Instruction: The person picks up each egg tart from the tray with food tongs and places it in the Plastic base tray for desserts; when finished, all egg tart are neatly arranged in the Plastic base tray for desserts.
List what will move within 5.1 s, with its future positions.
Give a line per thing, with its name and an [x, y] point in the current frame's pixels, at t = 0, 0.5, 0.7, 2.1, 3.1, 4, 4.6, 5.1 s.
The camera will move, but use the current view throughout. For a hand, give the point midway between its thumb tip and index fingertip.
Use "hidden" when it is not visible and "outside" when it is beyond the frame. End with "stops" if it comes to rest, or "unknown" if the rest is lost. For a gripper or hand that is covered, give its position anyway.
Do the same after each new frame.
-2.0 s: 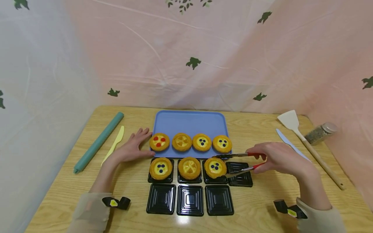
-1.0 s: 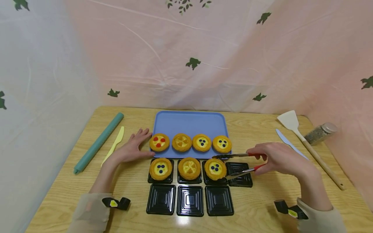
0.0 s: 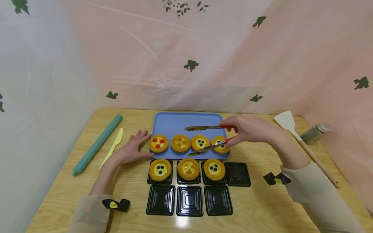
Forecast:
metal tongs with red handles: [213, 137] [184, 131] [179, 133] [176, 135] [176, 134] [191, 125] [240, 132] [268, 154]
egg tart with red fruit: [159, 144] [159, 144] [159, 144] [159, 144] [159, 143] [170, 133] [214, 137] [238, 157]
right hand: [222, 138] [194, 131] [189, 132] [186, 135] [186, 133] [201, 127] [250, 135] [278, 156]

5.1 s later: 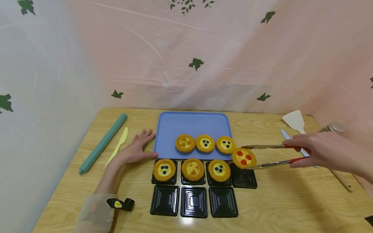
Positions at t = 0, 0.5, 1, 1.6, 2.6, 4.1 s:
metal tongs with red handles: [276, 155] [279, 166] [277, 168] [277, 169] [277, 168] [206, 136]
egg tart with red fruit: [244, 159] [247, 170] [246, 172] stops
right hand: [287, 158] [288, 168] [286, 171] [285, 171] [285, 171] [217, 140]

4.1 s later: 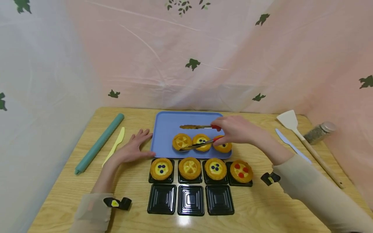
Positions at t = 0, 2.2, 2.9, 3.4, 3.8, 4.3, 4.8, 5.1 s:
metal tongs with red handles: [203, 135] [202, 141] [202, 139] [203, 137] [204, 136] [196, 166] [190, 186] [188, 187]
egg tart with yellow fruit: [182, 142] [182, 143] [182, 141] [183, 139] [183, 138] [171, 172] [164, 196] [163, 197]
right hand: [214, 139] [213, 145] [214, 143] [216, 142] [218, 142] [210, 168] [204, 186] [203, 188]

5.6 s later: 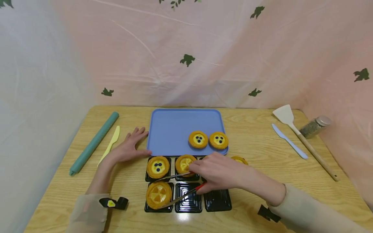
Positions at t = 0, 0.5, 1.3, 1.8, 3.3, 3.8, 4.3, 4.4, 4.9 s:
metal tongs with red handles: [183, 185] [183, 185] [185, 184] [196, 162] [219, 136] stops
right hand: [197, 185] [197, 184] [197, 183] [210, 164] [232, 139] stops

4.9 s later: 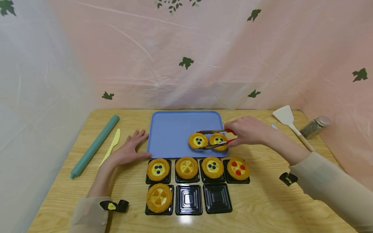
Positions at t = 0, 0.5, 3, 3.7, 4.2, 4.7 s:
metal tongs with red handles: [217, 138] [217, 137] [210, 188] stops
egg tart with blueberries: [198, 142] [197, 140] [189, 198] stops
right hand: [229, 141] [229, 139] [225, 184] stops

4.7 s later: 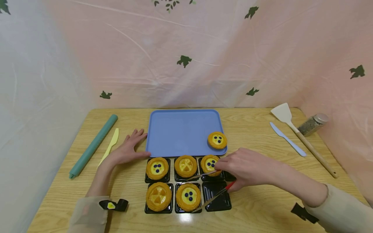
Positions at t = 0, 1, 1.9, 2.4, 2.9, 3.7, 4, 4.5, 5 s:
metal tongs with red handles: [209, 187] [243, 140] stops
right hand: [225, 184] [252, 145] stops

